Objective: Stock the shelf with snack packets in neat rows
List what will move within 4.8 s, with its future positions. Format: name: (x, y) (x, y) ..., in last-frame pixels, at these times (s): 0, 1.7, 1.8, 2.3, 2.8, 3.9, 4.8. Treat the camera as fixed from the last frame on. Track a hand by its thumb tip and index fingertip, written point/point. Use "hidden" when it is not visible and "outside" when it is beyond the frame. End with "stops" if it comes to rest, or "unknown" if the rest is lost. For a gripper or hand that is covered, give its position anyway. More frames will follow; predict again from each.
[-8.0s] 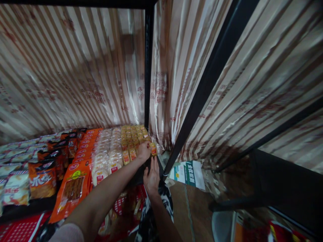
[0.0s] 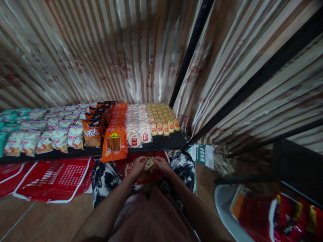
small yellow cake packet with red label: (149, 164) (153, 158) (154, 158) (155, 158) (158, 158) (158, 140) (156, 133)
left hand: (147, 160)/(149, 159) (149, 151)/(149, 157) (149, 152)/(149, 157) (148, 156)/(150, 154) (157, 159)/(156, 158) (155, 151)/(155, 144) (157, 148)/(159, 139)

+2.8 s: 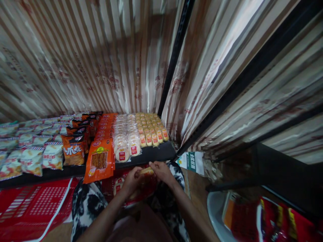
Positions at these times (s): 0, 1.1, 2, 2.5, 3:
small yellow cake packet with red label: (146, 172) (147, 152) (144, 144) stops
left hand: (146, 175)/(144, 172) (143, 164)/(143, 157) (146, 161)/(147, 151) (146, 161)/(147, 150) (145, 162)/(148, 153)
right hand: (150, 162)/(153, 172) (149, 154)/(148, 153) (148, 148)/(147, 143) (149, 150)/(145, 143) (150, 152)/(145, 145)

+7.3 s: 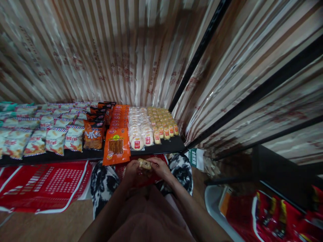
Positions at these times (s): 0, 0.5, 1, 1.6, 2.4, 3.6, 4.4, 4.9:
small yellow cake packet with red label: (144, 164) (149, 160) (153, 161) (154, 162) (156, 159) (168, 144) (165, 136) (164, 136)
left hand: (140, 162)/(140, 164) (144, 159)/(144, 158) (148, 164)/(150, 160) (148, 163)/(152, 161) (151, 157)/(151, 149) (165, 148)/(166, 141) (161, 148)/(164, 141) (160, 149)/(163, 143)
right hand: (152, 163)/(146, 161) (154, 164)/(153, 155) (157, 164)/(156, 154) (161, 159)/(159, 158) (161, 164)/(160, 160) (167, 149)/(167, 143) (165, 140)/(168, 135) (162, 139)/(167, 134)

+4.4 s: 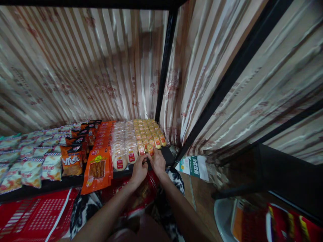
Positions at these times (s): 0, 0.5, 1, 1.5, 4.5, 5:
left hand: (145, 164)/(148, 156) (144, 165)/(148, 158) (144, 165)/(148, 158) (145, 167)/(149, 159) (136, 183)/(136, 183) (135, 193)/(135, 185)
right hand: (149, 154)/(153, 148) (147, 153)/(152, 147) (150, 156)/(151, 150) (150, 156)/(150, 154) (135, 180)/(137, 177) unknown

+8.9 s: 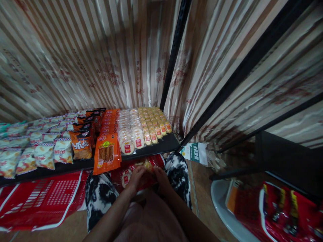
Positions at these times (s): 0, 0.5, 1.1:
small yellow cake packet with red label: (148, 166) (149, 165) (156, 159)
left hand: (147, 167)/(147, 169) (150, 166)/(148, 168) (154, 160)/(153, 162)
right hand: (154, 166)/(152, 172) (153, 169)/(153, 166) (154, 164)/(156, 158)

